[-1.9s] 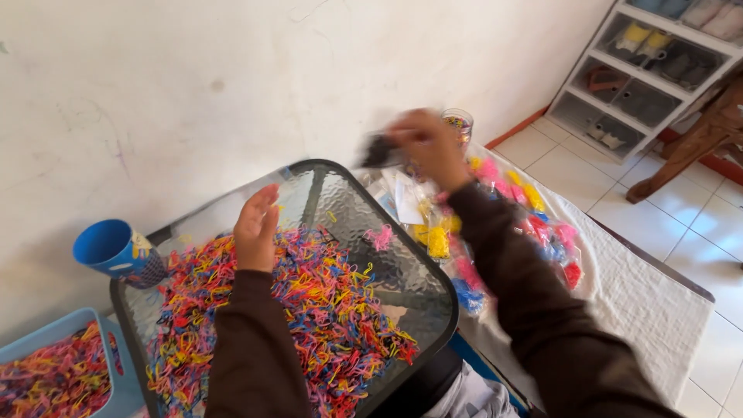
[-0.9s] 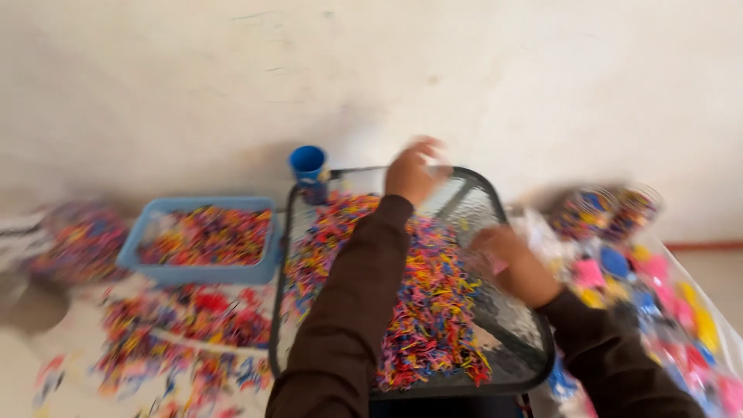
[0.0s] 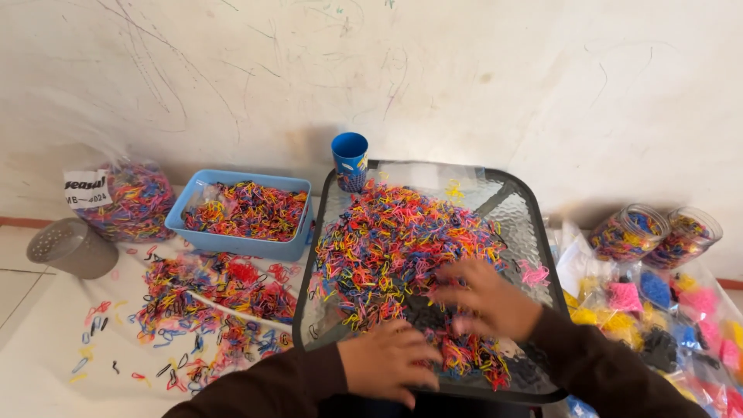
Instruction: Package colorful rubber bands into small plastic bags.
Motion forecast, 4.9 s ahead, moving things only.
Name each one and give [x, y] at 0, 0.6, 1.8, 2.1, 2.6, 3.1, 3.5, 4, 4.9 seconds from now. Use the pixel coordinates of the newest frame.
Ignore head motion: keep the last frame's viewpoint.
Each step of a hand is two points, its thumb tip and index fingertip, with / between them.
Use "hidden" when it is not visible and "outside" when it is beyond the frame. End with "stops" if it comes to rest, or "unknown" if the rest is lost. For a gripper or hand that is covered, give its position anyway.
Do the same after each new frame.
small clear plastic bag: hidden hidden hidden hidden [155, 272] [168, 221] [470, 235] [474, 242] [466, 241]
left hand: [420, 411]/[435, 384] [420, 228]/[422, 223] [414, 241]/[425, 232] [410, 207]/[411, 189] [175, 267]/[156, 285] [167, 230]/[162, 238] [456, 237]/[453, 215] [456, 239]/[451, 231] [468, 243]/[458, 237]
right hand: [456, 328]/[433, 298] [436, 237]/[438, 223] [444, 251]/[442, 244] [435, 250]/[437, 243] [445, 243]/[440, 239] [445, 246]/[443, 239] [499, 230]/[448, 225] [496, 230]/[500, 230] [471, 248]/[473, 243]

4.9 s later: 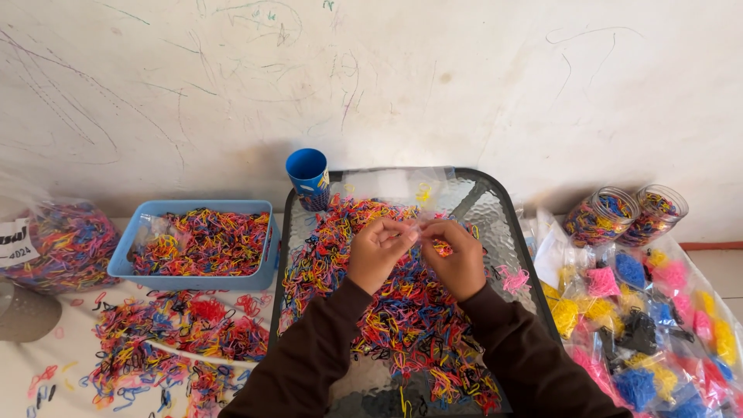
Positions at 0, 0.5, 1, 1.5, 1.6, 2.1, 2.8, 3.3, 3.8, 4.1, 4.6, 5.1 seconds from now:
small clear plastic bag: [416, 233] [416, 237] [409, 239] [409, 242] [408, 241] [411, 242] [410, 241] [407, 233] [392, 221] [389, 218] [387, 227] [386, 228]
left hand: [417, 235]/[407, 230] [428, 251]/[421, 215] [413, 250]/[416, 218] [405, 259]/[416, 219] [395, 251]/[409, 219] [411, 257]/[419, 218] [408, 252]/[419, 221] [404, 241]/[407, 212] [396, 231]/[392, 203] [388, 227]/[383, 199] [389, 244]/[374, 206] [389, 244]/[375, 208]
right hand: [422, 239]/[422, 235] [425, 235]/[434, 235] [422, 244]/[415, 231] [428, 247]/[409, 243] [432, 243]/[413, 234] [427, 243]/[413, 229] [420, 248]/[408, 238] [447, 220]/[446, 224] [478, 225]/[476, 219] [480, 227]/[479, 221] [515, 251]/[515, 246] [504, 296]/[500, 271]

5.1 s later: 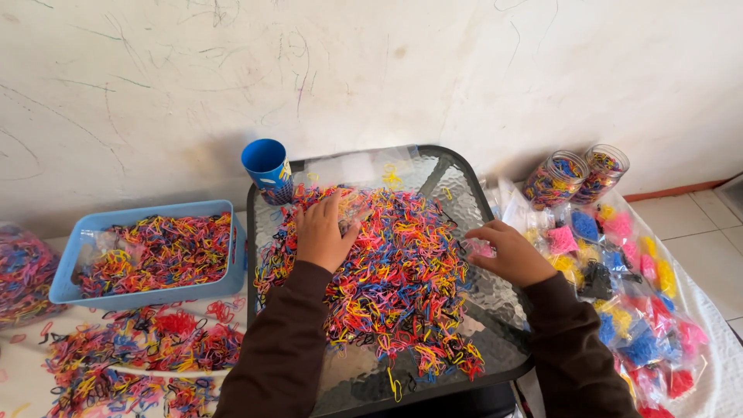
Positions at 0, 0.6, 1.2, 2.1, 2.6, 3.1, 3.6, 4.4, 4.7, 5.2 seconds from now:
small clear plastic bag: [352, 209] [337, 207] [320, 204] stops
small bunch of pink rubber bands: [481, 248] [481, 252] [463, 218] [445, 181] [442, 187] [437, 179] stops
left hand: [356, 224]/[339, 190] [392, 233]/[391, 193] [423, 232]/[418, 225] [421, 214]/[416, 214] [429, 216]/[428, 213] [400, 199]/[417, 184] [377, 217]/[381, 203] [390, 224]/[395, 213] [391, 227]/[395, 213] [382, 224]/[379, 219]
right hand: [471, 260]/[465, 237] [469, 255]/[466, 253] [451, 214]/[449, 212] [437, 186]/[435, 179] [451, 202]/[446, 197] [441, 204]/[431, 199] [402, 202]/[400, 197] [457, 185]/[453, 185] [445, 189]/[437, 189] [418, 205]/[409, 206]

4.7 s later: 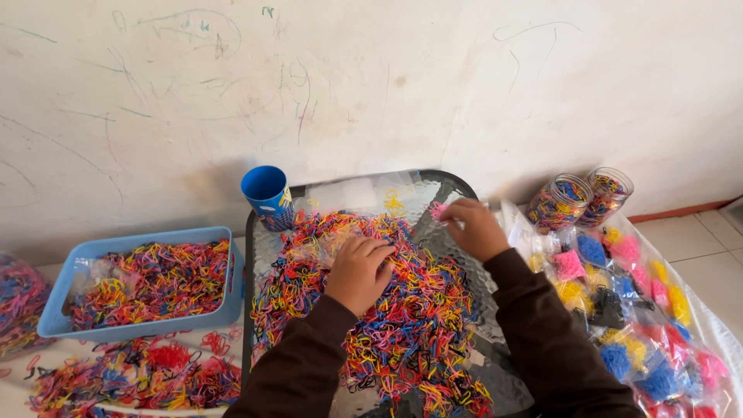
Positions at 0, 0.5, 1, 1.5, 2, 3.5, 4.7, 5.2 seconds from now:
small tangle of yellow and pink rubber bands: hidden hidden hidden hidden [390, 262] [390, 238] [374, 228] [376, 228]
left hand: [392, 265]/[395, 251] [382, 262]/[378, 257] [384, 266]/[385, 249] [375, 263]/[371, 248] [387, 268]/[388, 261] [385, 246]/[379, 242] [366, 234]/[366, 233] [374, 238]/[374, 236]
right hand: [448, 222]/[440, 223] [419, 241]/[410, 242] [415, 237]/[414, 234] [435, 229]/[427, 230] [445, 224]/[433, 227] [398, 240]/[400, 235] [414, 225]/[416, 222] [429, 219]/[427, 217]

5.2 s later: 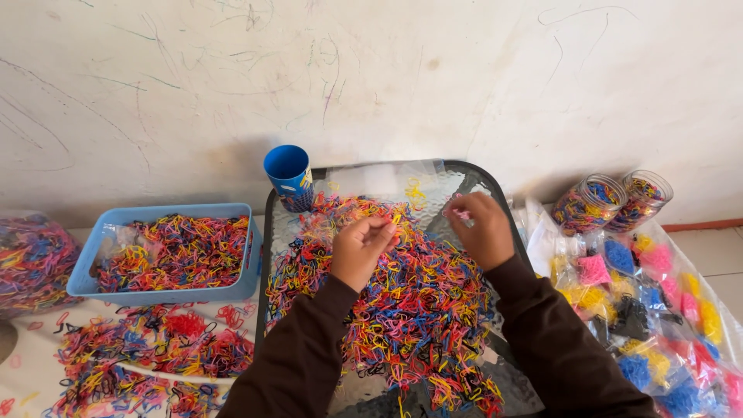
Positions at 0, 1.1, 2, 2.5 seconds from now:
small tangle of yellow and pink rubber bands: [396, 217] [413, 238] [404, 246] [415, 231]
left hand: [393, 228]/[393, 226] [417, 244]/[416, 225] [407, 256]/[411, 242] [406, 249]/[406, 229]
right hand: [450, 212]/[448, 210] [411, 240]/[414, 241] [438, 224]/[432, 215] [414, 232]/[411, 222]

